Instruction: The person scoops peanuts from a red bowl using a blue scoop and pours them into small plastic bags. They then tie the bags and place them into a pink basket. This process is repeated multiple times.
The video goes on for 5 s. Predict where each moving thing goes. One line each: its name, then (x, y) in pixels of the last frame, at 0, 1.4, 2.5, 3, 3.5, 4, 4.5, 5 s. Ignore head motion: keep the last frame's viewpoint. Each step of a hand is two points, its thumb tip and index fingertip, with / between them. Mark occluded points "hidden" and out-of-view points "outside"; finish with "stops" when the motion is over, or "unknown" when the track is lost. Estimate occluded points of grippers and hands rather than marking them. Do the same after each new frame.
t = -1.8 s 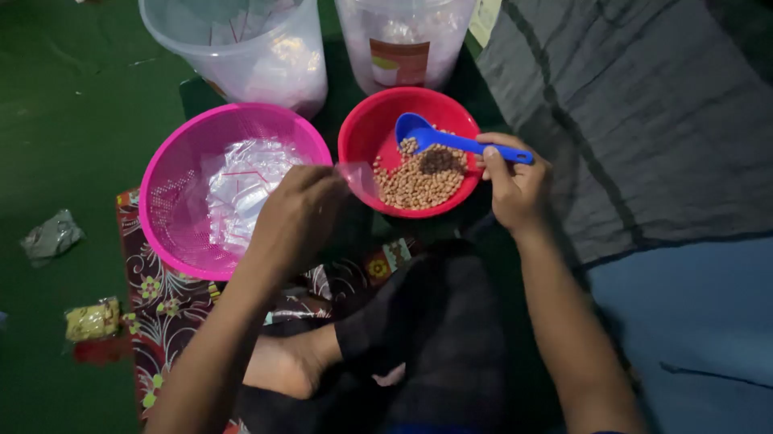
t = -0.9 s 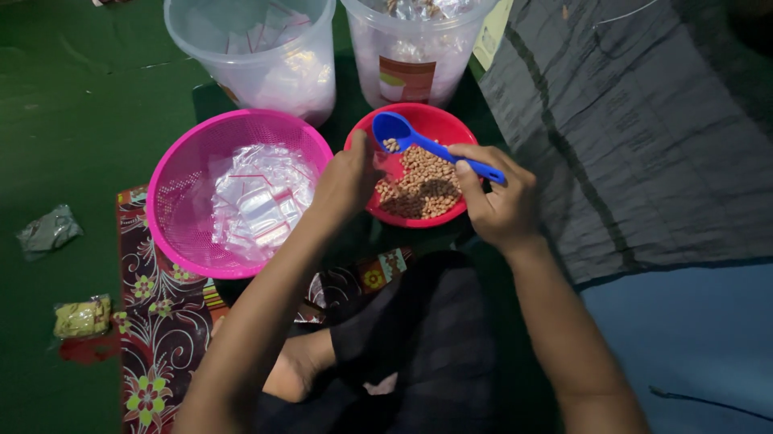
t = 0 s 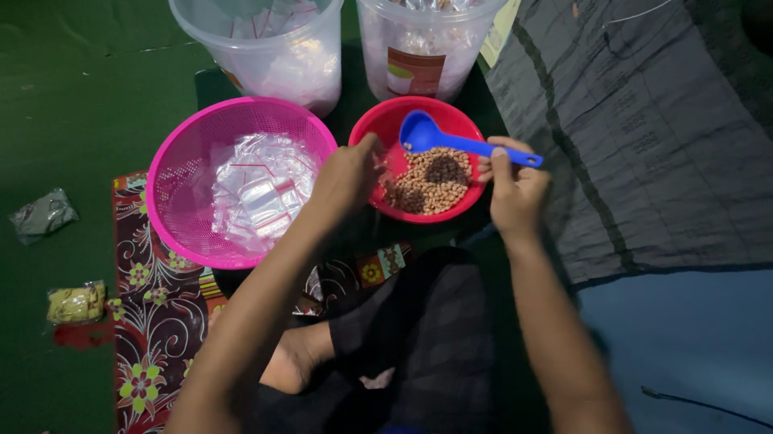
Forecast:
blue plastic scoop: (457, 142) (426, 170) stops
small clear zip bag: (384, 172) (346, 332) hidden hidden hidden hidden hidden hidden
small clear zip bag: hidden hidden hidden hidden (235, 228) (234, 206) (296, 326) (320, 380)
left hand: (383, 167)/(378, 151) (340, 326)/(344, 321) (333, 310)/(331, 306) (342, 307)/(344, 305) (334, 305)/(336, 305) (331, 304)/(333, 303) (305, 343)/(301, 317) (317, 391)/(316, 381)
right hand: (498, 150)/(489, 140) (356, 323)/(354, 321) (361, 68)/(353, 60) (237, 248)/(224, 228) (244, 233)/(241, 230) (238, 208)/(240, 197) (303, 318)/(307, 286) (326, 395)/(322, 368)

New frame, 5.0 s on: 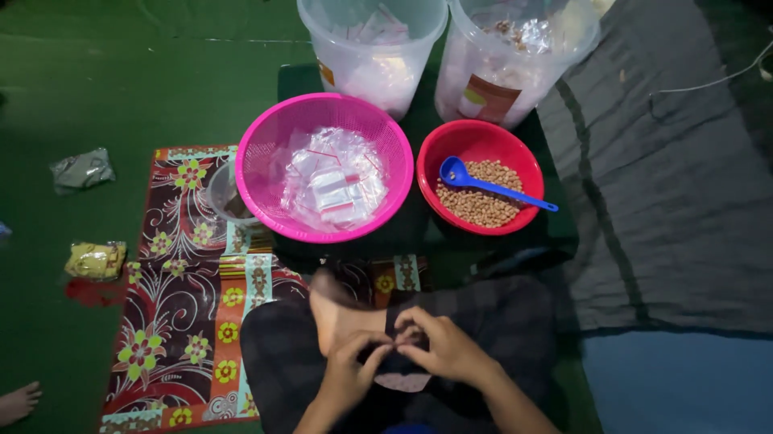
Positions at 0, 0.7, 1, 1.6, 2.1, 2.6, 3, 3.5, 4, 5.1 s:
blue plastic scoop: (487, 186) (487, 186) (487, 186) (487, 186) (479, 189) (486, 168) (483, 192) (528, 178) (506, 170) (504, 176)
small clear zip bag: (395, 341) (411, 324) (416, 331) (436, 348) (438, 244) (421, 204) (437, 169) (462, 179) stops
left hand: (389, 351)/(389, 342) (405, 341)/(401, 339) (414, 344)/(413, 344) (413, 367)/(435, 344) (437, 258)/(439, 239) (414, 213)/(416, 196) (432, 170)/(430, 158) (457, 172)/(456, 168) (460, 181)/(454, 155) (458, 186)/(453, 158)
right hand: (400, 354)/(399, 329) (405, 343)/(415, 334) (419, 335)/(425, 335) (450, 349)/(452, 344) (538, 203)/(538, 200) (528, 168)/(524, 161) (542, 194)/(533, 189) (594, 192)/(587, 183) (562, 186)/(563, 175) (564, 192)/(561, 185)

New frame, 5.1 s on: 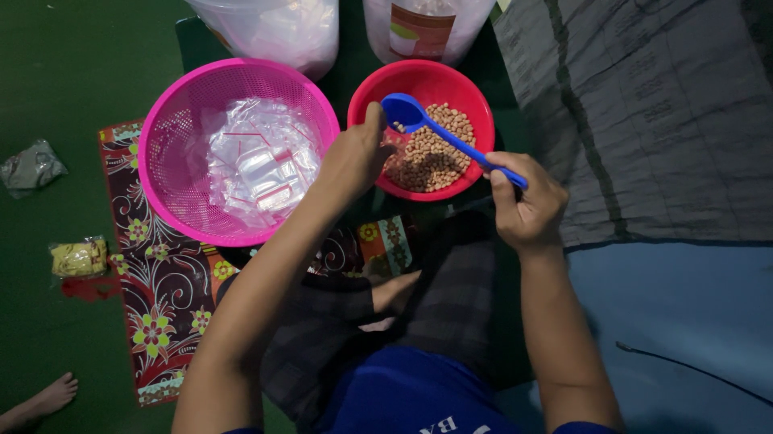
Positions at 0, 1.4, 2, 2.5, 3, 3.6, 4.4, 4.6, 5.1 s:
small clear zip bag: (396, 147) (402, 258) (366, 297) (496, 150) hidden hidden hidden hidden hidden
small clear zip bag: hidden hidden hidden hidden hidden hidden (255, 175) (258, 163) (349, 296)
left hand: (392, 151)/(377, 119) (396, 258)/(395, 237) (358, 290)/(359, 282) (297, 297)/(278, 284) (280, 287)/(265, 275) (279, 290)/(265, 279) (280, 295)/(266, 285) (279, 302)/(267, 290) (343, 311)/(343, 296)
right hand: (497, 165)/(493, 155) (419, 250)/(418, 242) (373, 287)/(373, 282) (516, 151)/(527, 147) outside (271, 196)/(261, 185) (258, 181)/(259, 168) (275, 178)/(274, 165) (358, 298)/(343, 276)

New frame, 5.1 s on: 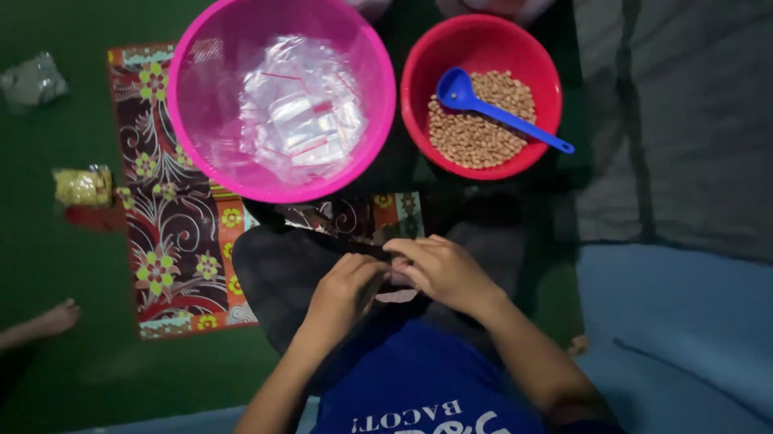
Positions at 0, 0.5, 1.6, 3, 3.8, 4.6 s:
blue plastic scoop: (492, 111) (492, 111) (492, 111) (483, 124) (511, 90) (472, 116)
small clear zip bag: (394, 268) (392, 249) (399, 272) (373, 229) (446, 100) (443, 102)
left hand: (384, 282)/(386, 267) (388, 271)/(385, 270) (385, 298)/(396, 275) (349, 250)/(372, 226) (439, 95)/(428, 74) (433, 105)/(440, 89)
right hand: (402, 271)/(390, 247) (398, 268)/(394, 266) (406, 276)/(409, 270) (549, 135)/(533, 128) (595, 133)/(587, 115) (532, 139)/(525, 124)

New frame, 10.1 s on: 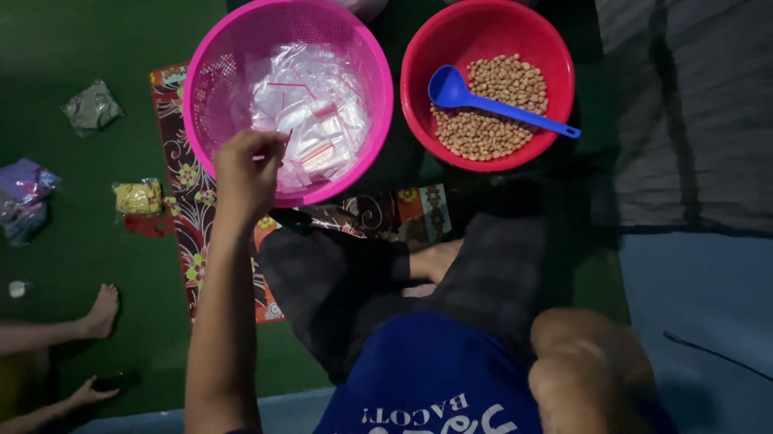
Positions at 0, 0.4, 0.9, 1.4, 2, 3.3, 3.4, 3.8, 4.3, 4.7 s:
blue plastic scoop: (489, 105) (489, 105) (489, 105) (489, 105) (489, 105) (473, 126) (481, 127) (519, 107) (494, 89) (485, 88)
small clear zip bag: (285, 151) (370, 226) (394, 245) (414, 292) (414, 278) (385, 154) (393, 145) (424, 102) stops
left hand: (280, 147)/(283, 136) (369, 254)/(361, 233) (393, 261)/(384, 261) (394, 310)/(410, 301) (403, 298)/(409, 285) (381, 169)/(379, 151) (388, 158)/(385, 139) (416, 112)/(416, 101) (423, 108)/(408, 76) (423, 110)/(407, 82)
right hand: (590, 183)/(636, 180) (398, 270)/(406, 257) (398, 261)/(402, 257) (427, 288)/(426, 286) (510, 185)/(530, 184) (517, 135)/(506, 125) (534, 131)/(518, 122) (577, 126)/(564, 110) (531, 129)/(529, 107) (519, 137)/(519, 113)

